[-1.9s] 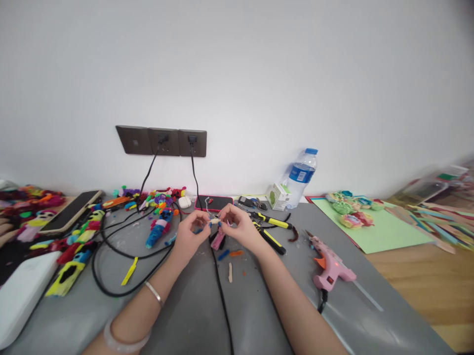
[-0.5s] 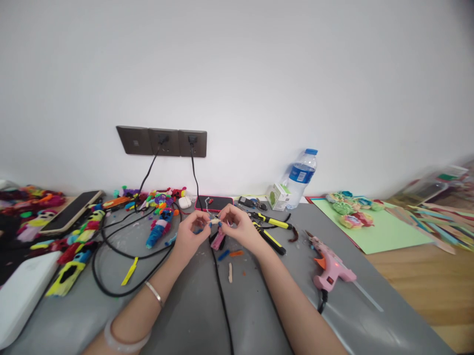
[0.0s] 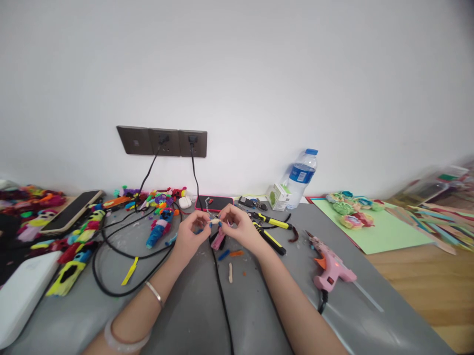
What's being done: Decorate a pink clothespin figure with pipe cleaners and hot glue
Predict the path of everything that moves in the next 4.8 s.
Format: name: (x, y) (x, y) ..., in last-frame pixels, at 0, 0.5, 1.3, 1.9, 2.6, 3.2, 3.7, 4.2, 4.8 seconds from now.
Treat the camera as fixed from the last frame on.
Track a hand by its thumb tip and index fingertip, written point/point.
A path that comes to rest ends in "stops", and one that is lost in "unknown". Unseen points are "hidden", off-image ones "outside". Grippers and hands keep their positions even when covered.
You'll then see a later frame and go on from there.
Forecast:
right hand: (221, 225)/(222, 221) (221, 224)/(221, 220) (222, 224)/(222, 220) (221, 222)/(218, 220) (221, 218)/(219, 216) (219, 217)/(219, 216) (220, 216)/(220, 217) (217, 219)/(217, 215) (219, 217)/(218, 211)

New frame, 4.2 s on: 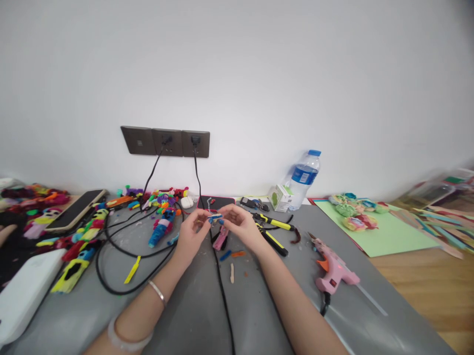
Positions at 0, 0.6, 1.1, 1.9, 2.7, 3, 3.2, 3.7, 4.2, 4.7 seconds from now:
pink hot glue gun: (334, 267) (334, 267) (334, 267) (334, 267) (353, 264) (335, 251) (298, 238) (257, 236) (250, 239) (248, 239)
right hand: (220, 219)/(219, 215) (221, 217)/(220, 211) (266, 194)/(264, 199) (348, 292)/(351, 312) (352, 291)/(365, 282) (328, 282)/(320, 270) (302, 270)/(291, 271) (265, 245)/(257, 266) (258, 250)/(251, 264) (256, 249)/(253, 268)

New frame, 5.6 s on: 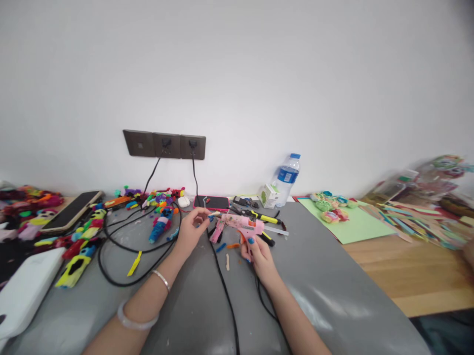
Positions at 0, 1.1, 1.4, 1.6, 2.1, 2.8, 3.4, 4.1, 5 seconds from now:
pink hot glue gun: (245, 227) (247, 224) (251, 223) (268, 221) (343, 256) (324, 254) stops
short blue craft stick piece: (221, 247) (221, 247) (221, 247) (221, 247) (221, 247) (221, 247) (221, 247) (219, 249) (219, 206)
right hand: (250, 236)/(244, 250) (251, 235)/(242, 245) (255, 233)/(244, 242) (274, 229)/(253, 233) (347, 254)/(340, 264) (315, 265)/(332, 281) (228, 246)/(223, 249) (224, 244)/(221, 248) (218, 207)/(219, 209)

